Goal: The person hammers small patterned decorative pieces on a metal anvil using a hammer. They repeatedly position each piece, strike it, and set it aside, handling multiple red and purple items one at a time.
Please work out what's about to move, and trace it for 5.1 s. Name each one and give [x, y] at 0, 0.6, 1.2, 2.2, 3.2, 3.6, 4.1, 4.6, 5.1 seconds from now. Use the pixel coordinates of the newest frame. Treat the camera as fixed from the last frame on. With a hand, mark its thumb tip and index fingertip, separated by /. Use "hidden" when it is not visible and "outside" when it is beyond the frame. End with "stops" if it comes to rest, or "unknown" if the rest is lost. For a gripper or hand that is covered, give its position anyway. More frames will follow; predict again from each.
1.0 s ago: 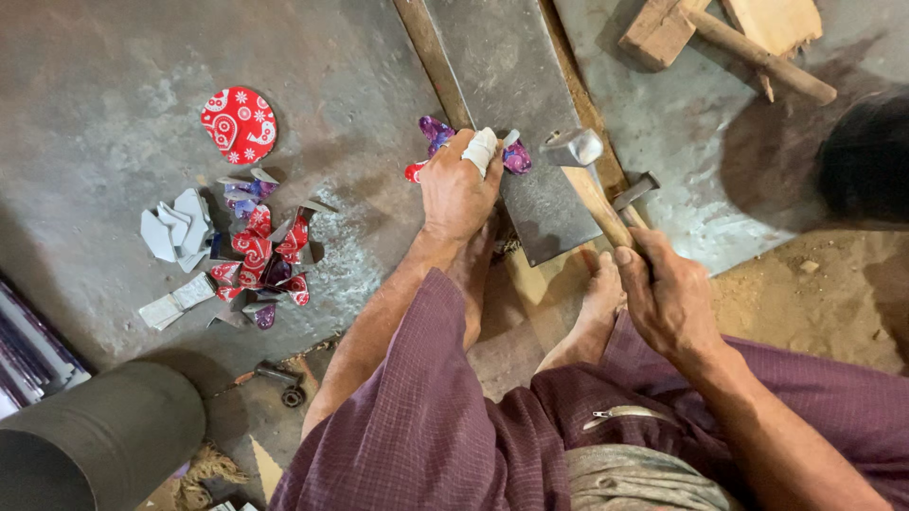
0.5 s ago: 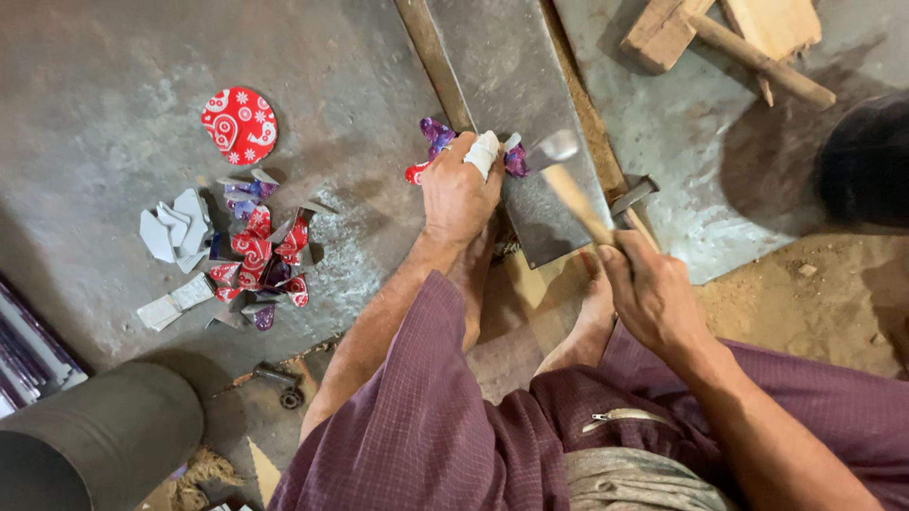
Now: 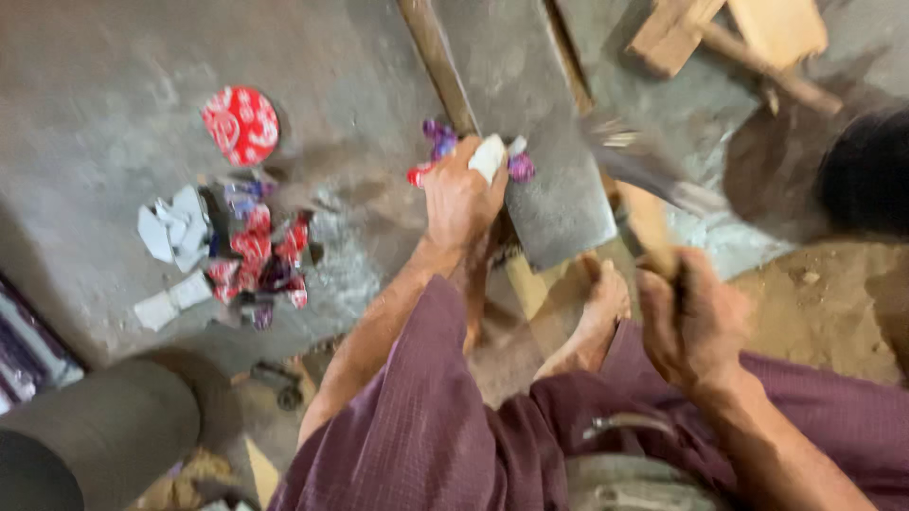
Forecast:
wooden-handled metal hammer: [650, 227] [616, 285] [617, 290] [616, 276] [613, 226] [617, 223] [592, 220] [695, 227] [603, 277]
purple patterned metal piece: [518, 162] [522, 175] [488, 144] [515, 152] [519, 158] [519, 158] [518, 159] [520, 160] [373, 168]
left hand: [504, 158]/[497, 154] [515, 153]/[520, 138] [479, 145]/[468, 126] [503, 144]/[493, 137] [506, 152]/[496, 146] [506, 150]/[496, 144] [506, 153]/[497, 146] [505, 154]/[496, 148] [369, 169]/[343, 162]
right hand: [645, 261]/[653, 253] [651, 283]/[648, 305] [586, 188]/[593, 194] [614, 319]/[654, 299] [623, 266]/[635, 247] [624, 261]/[637, 243] [609, 269]/[623, 256] [681, 270]/[679, 287] [621, 307]/[624, 308]

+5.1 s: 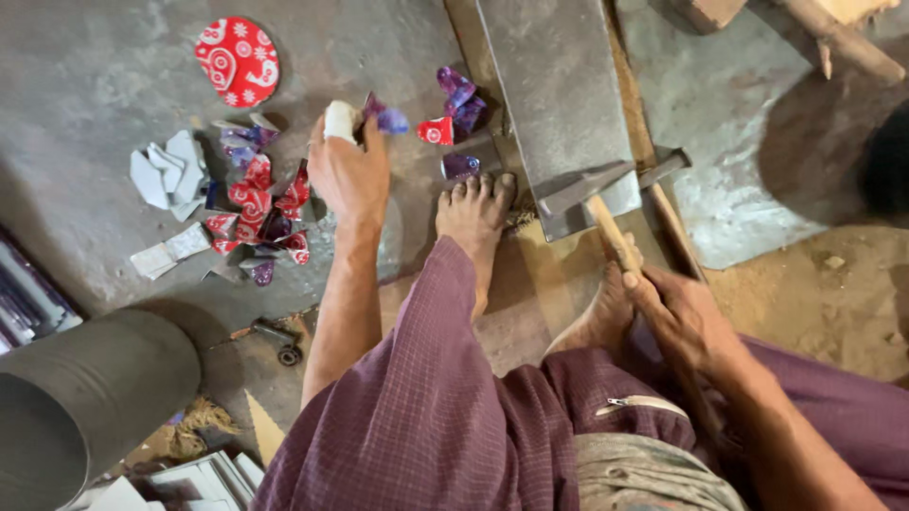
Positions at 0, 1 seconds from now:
wooden-handled metal hammer: [619, 248] [629, 270]
purple patterned metal piece: [381, 116] [336, 155]
purple patterned metal piece: [459, 166] [409, 135]
left hand: [376, 117]/[348, 108] [418, 147]/[420, 138]
right hand: [636, 280]/[637, 282] [586, 160]/[581, 159]

